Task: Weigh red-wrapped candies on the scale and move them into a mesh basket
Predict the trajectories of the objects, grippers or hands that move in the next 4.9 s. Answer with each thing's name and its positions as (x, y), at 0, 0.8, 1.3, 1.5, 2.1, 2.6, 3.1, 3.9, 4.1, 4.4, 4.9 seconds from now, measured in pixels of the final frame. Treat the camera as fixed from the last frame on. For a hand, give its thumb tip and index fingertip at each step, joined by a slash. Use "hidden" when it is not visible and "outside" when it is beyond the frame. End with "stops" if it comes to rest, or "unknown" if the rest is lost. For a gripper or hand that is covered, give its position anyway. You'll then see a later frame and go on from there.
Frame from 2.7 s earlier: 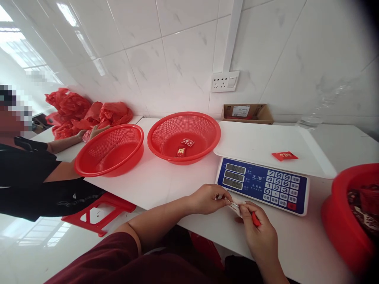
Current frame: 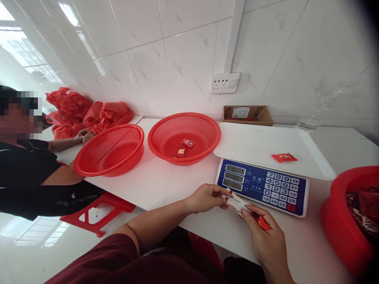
white and red CANDY packet: (237, 204) (235, 204) (236, 205) (236, 205) (235, 203) (235, 203) (238, 206) (231, 203) (231, 204) (231, 202) (194, 140)
small red candy: (264, 223) (262, 223) (257, 224) (260, 224) (261, 223) (271, 226) (260, 223) (252, 224) (252, 225) (253, 224) (253, 221)
left hand: (232, 203)/(234, 198) (229, 202)/(233, 198) (236, 201)/(226, 200) (236, 203)/(226, 200) (235, 202)/(226, 190) (229, 195)/(225, 188) (231, 194)/(232, 200) (227, 187)/(226, 193) (227, 188)/(226, 192) (232, 196)/(233, 199) (206, 142)/(199, 130)
right hand: (243, 210)/(246, 207) (242, 210)/(244, 210) (239, 211)/(239, 210) (243, 209)/(240, 208) (243, 209)/(247, 206) (252, 210)/(253, 200) (244, 208)/(242, 211) (235, 211)/(232, 216) (234, 213)/(232, 218) (237, 211)/(233, 216) (239, 209)/(235, 206)

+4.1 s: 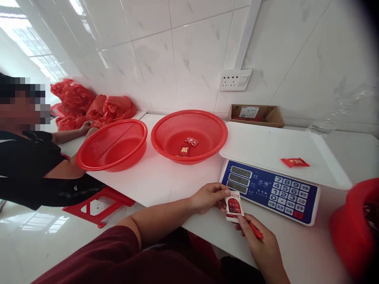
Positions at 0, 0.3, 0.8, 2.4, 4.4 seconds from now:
white and red CANDY packet: (234, 206) (233, 204) (198, 139) (199, 147) (199, 147)
small red candy with gold print: (295, 163) (295, 163) (295, 163) (304, 160) hidden
left hand: (233, 191)/(230, 194) (237, 199)/(238, 202) (213, 142)/(206, 129) (307, 170)/(311, 170) (197, 135)/(197, 135)
right hand: (239, 216)/(235, 221) (242, 215)/(236, 219) (244, 213)/(239, 209) (242, 231)/(232, 218) outside

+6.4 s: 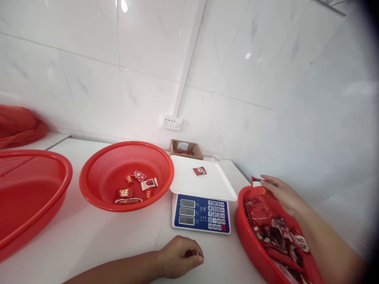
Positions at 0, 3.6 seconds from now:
red and yellow snack packet: (259, 188) (207, 182)
right hand: (261, 180)/(260, 176) (226, 176)/(231, 172)

